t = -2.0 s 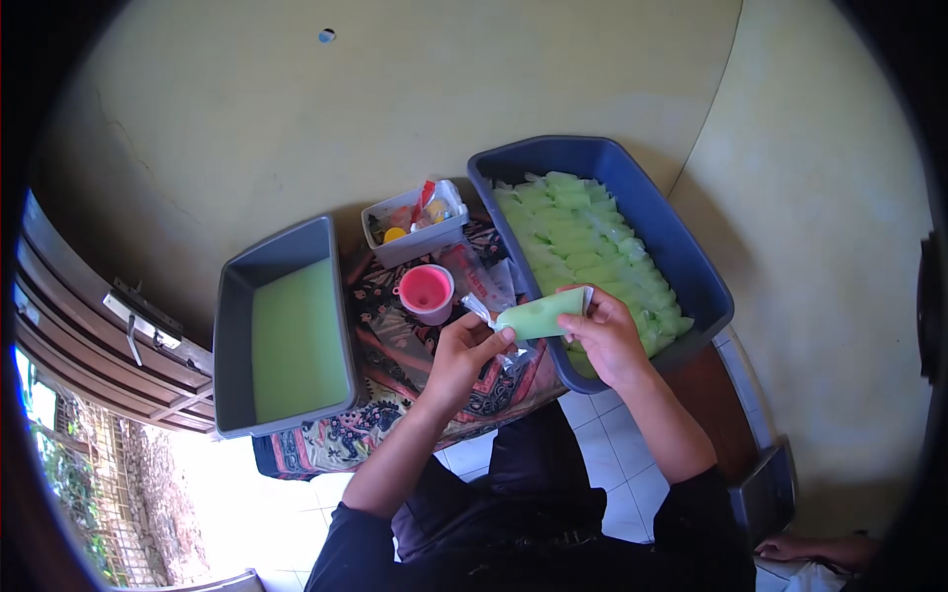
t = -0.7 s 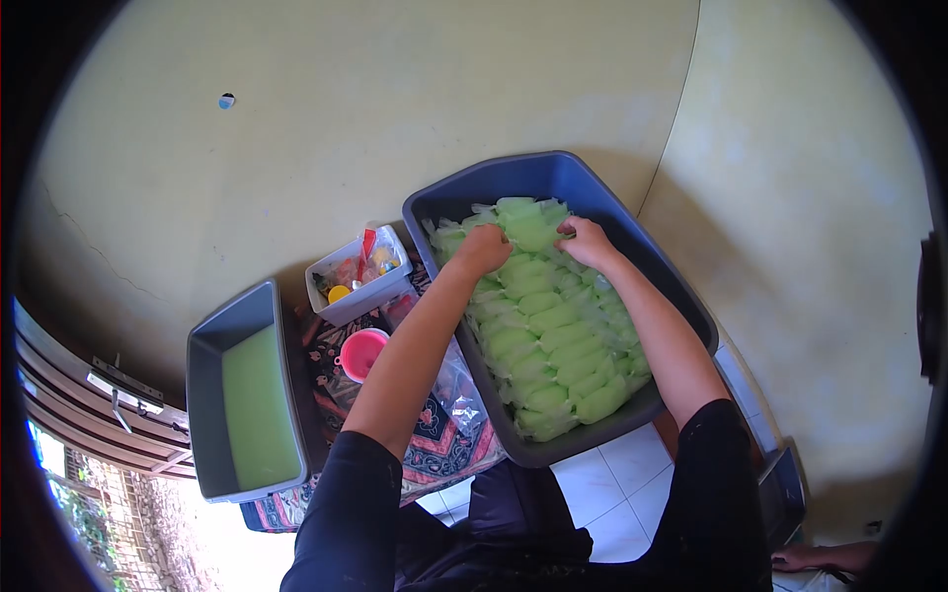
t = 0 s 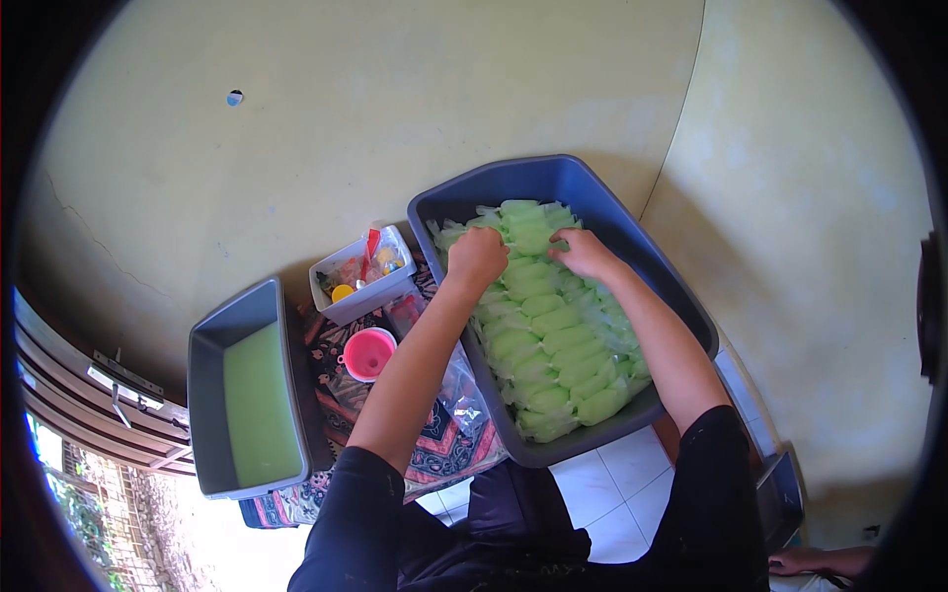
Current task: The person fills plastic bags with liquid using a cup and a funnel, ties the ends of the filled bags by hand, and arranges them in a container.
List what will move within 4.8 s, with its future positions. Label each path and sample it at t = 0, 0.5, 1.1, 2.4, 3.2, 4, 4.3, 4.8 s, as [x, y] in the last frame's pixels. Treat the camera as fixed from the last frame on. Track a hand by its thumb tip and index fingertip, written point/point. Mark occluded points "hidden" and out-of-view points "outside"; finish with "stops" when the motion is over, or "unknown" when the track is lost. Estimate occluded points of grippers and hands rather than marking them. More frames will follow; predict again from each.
clear open plastic bag: hidden [352, 409] [342, 424] [392, 469] [369, 469] [353, 476] [350, 477] [335, 469]
pink funnel: [369, 354] [369, 354] [369, 354] [369, 354] [369, 354] [364, 350] [364, 349] [343, 358]
left hand: [505, 251]/[495, 251] [465, 322]/[466, 314] [384, 459]/[376, 445] [425, 517]/[423, 514] [353, 456]/[360, 450] [336, 457]/[339, 453] [338, 458]/[340, 454] [332, 453]/[330, 449]
right hand: [550, 253]/[552, 240] [526, 274]/[528, 257] [403, 479]/[389, 454] [403, 442]/[395, 425] [376, 444]/[374, 428] [352, 379]/[359, 374] [353, 372]/[356, 367] [343, 388]/[343, 377]

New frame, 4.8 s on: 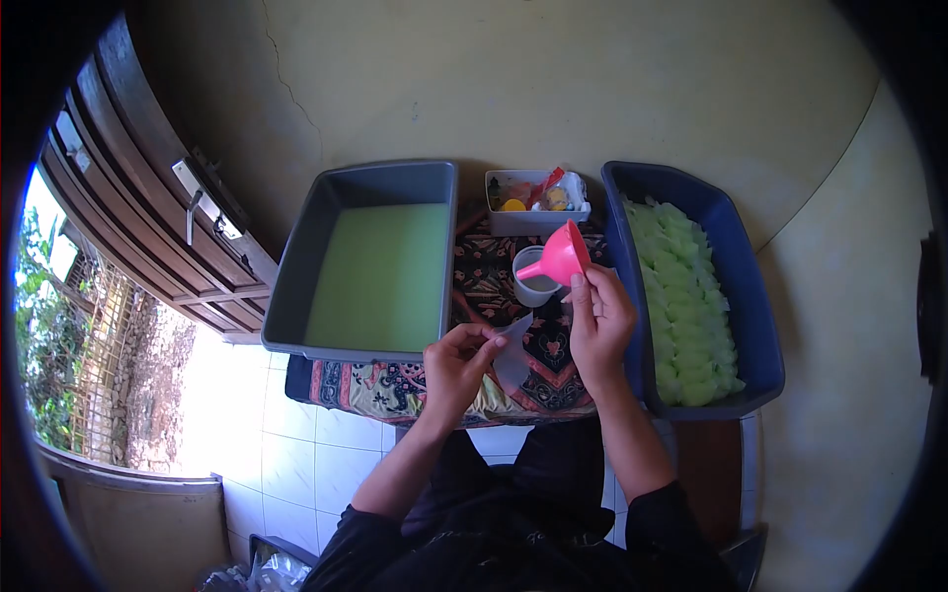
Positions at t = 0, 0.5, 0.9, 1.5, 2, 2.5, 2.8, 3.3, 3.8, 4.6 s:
clear open plastic bag: [511, 355] [507, 351] [508, 358] [508, 367] [481, 377] [378, 379] [367, 379] [373, 380] [375, 380] [366, 373]
pink funnel: [561, 256] [574, 292] [550, 301] [520, 317] [458, 345] [325, 321] [328, 311] [350, 299] [352, 303] [326, 308]
translucent white plastic cup: [535, 277] [535, 277] [535, 277] [535, 277] [538, 276] [491, 258] [405, 260] [408, 271] [410, 263] [390, 266]
left hand: [500, 340]/[494, 336] [502, 335]/[493, 330] [509, 337]/[500, 329] [513, 356]/[505, 337] [471, 376]/[470, 363] [350, 348]/[348, 339] [343, 340]/[342, 331] [357, 334]/[354, 321] [360, 336]/[355, 324] [342, 341]/[348, 329]
right hand: [575, 279]/[574, 270] [593, 320]/[595, 312] [565, 333]/[568, 323] [526, 355]/[527, 338] [566, 281]/[569, 288] [515, 260]/[520, 279] [429, 259]/[449, 270] [407, 270]/[414, 268] [411, 266]/[414, 271] [407, 259]/[420, 267]

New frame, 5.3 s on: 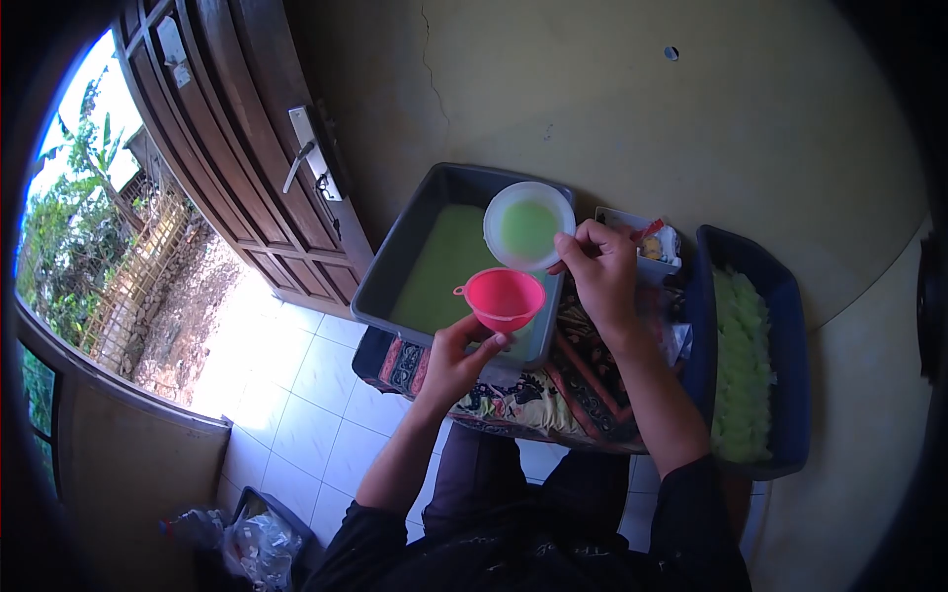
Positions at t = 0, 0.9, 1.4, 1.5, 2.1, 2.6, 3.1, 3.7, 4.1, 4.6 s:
translucent white plastic cup: [529, 226] [515, 248] [515, 250] [517, 252] [514, 248] [514, 252] [520, 249] [507, 249] stops
right hand: [559, 234]/[569, 257] [552, 264]/[571, 278] [553, 263]/[572, 279] [554, 260]/[572, 278] [551, 261]/[571, 278] [550, 262]/[568, 279] [554, 254]/[564, 275] [544, 263]/[561, 279] stops

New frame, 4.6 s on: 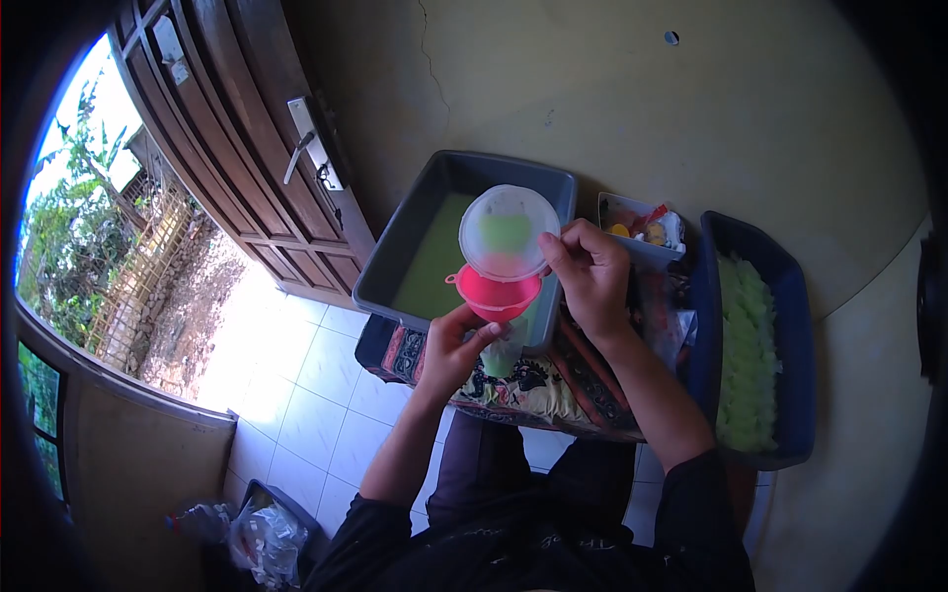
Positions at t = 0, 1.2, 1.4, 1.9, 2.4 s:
clear open plastic bag: [501, 355] [549, 361] [564, 361] [583, 365] [586, 365]
pink funnel: [498, 293] [555, 295] [569, 298] [596, 310] [598, 303]
translucent white plastic cup: [508, 232] [611, 230] [635, 244] [628, 254] [667, 270]
left hand: [500, 325]/[503, 310] [555, 332]/[556, 321] [568, 336]/[571, 324] [591, 342]/[591, 325] [595, 338]/[598, 324]
right hand: [541, 242]/[556, 259] [643, 245]/[637, 265] [664, 260]/[658, 282] [650, 293]/[662, 306] [692, 289]/[680, 309]

